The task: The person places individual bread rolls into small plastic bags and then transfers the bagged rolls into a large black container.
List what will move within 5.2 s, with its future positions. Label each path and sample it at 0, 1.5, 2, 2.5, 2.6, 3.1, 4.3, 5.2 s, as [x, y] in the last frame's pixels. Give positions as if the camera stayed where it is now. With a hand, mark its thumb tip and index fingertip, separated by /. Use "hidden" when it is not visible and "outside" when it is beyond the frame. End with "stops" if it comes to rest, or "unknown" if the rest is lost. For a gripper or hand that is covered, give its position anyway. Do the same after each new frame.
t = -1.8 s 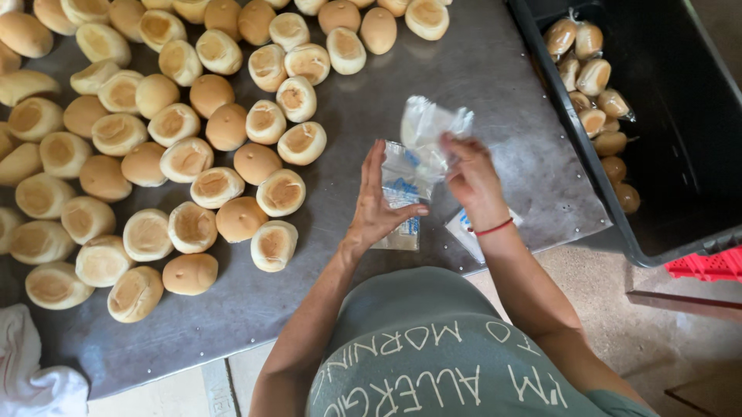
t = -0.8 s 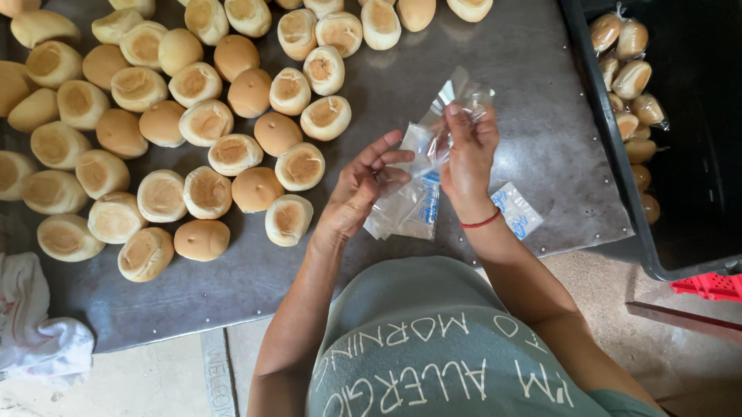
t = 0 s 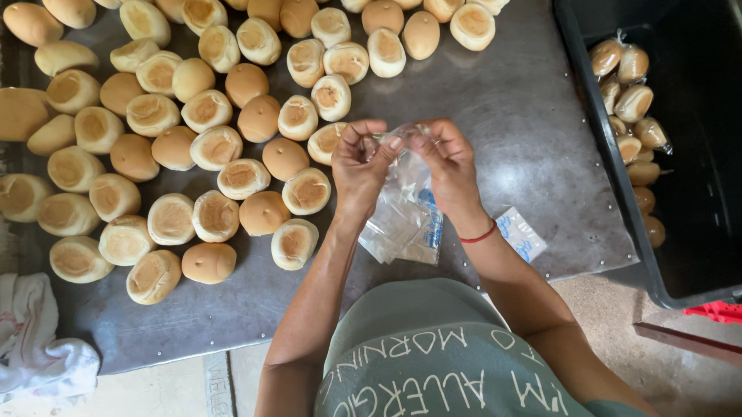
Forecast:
clear plastic bag: [403, 168] [349, 201] [325, 175] [303, 151] [306, 162] [368, 118] [418, 132] [403, 162]
toasted bread roll: hidden outside outside outside outside outside hidden [450, 183]
toasted bread roll: hidden [477, 19] outside [461, 117] stops
brown bread roll: [421, 35] [421, 35] outside [411, 75] [402, 93] [348, 208] stops
toasted bread roll: [443, 7] [443, 7] outside [372, 171] stops
brown bread roll: hidden outside outside outside outside [504, 33] [461, 87] [461, 87]
brown bread roll: hidden outside outside [412, 145] stops
toasted bread roll: hidden outside outside [403, 110] stops
toasted bread roll: hidden outside outside [359, 102] stops
left hand: [396, 144]/[385, 134] [338, 202]/[349, 193] unknown
right hand: [413, 143]/[411, 139] outside outside outside outside [493, 50]/[512, 26] [427, 187]/[427, 151] [430, 181]/[447, 134]

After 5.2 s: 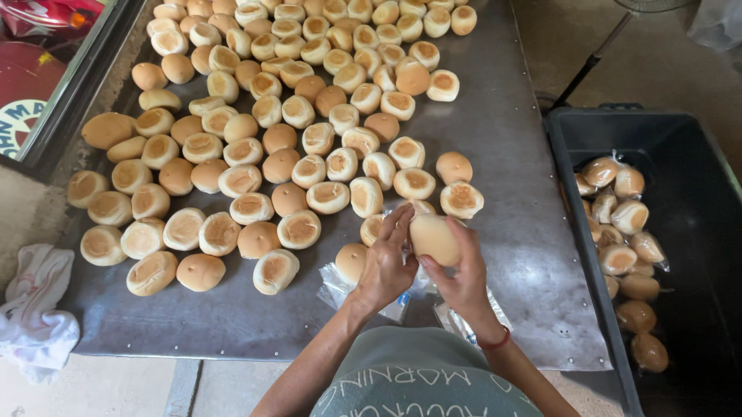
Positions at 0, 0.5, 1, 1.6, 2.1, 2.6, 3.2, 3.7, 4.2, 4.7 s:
clear plastic bag: [406, 232] [409, 237] [423, 244] [424, 235] [400, 263] [417, 275] [411, 256] [645, 212] [612, 209] [612, 209]
clear plastic bag: hidden hidden hidden hidden hidden hidden hidden [431, 233] [438, 201] [417, 220]
toasted bread roll: [434, 240] [414, 234] [418, 253] [423, 234] [420, 257] [418, 276] [410, 255] [641, 211] [612, 209] [612, 209]
left hand: [412, 254]/[412, 209] [397, 251]/[403, 208] [408, 232]/[417, 211] [414, 215]/[411, 212] [402, 232]/[399, 237] [414, 254]/[418, 240] [408, 223]/[406, 222] [429, 218]/[428, 186] [398, 206]/[407, 201] [411, 229]/[412, 230]
right hand: [428, 255]/[450, 215] [414, 257]/[416, 210] [451, 238]/[452, 228] [442, 229]/[443, 227] [413, 263]/[409, 260] [427, 244]/[425, 242] [437, 245]/[437, 245] [463, 231]/[463, 218] [465, 208]/[460, 208] [434, 229]/[434, 230]

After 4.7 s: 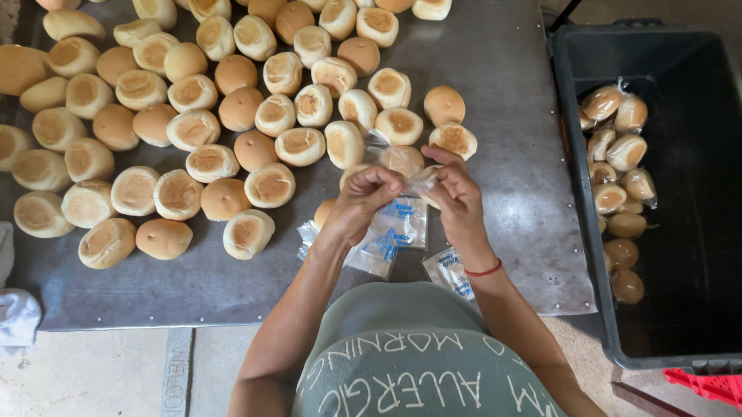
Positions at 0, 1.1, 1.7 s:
clear plastic bag: [406, 171] [384, 164] [392, 145]
toasted bread roll: [453, 141] [418, 147] [393, 141]
left hand: [399, 182]/[400, 183] [382, 171]/[387, 125] [397, 186]/[416, 137]
right hand: [424, 182]/[425, 183] [407, 168]/[446, 116] [413, 178]/[413, 145]

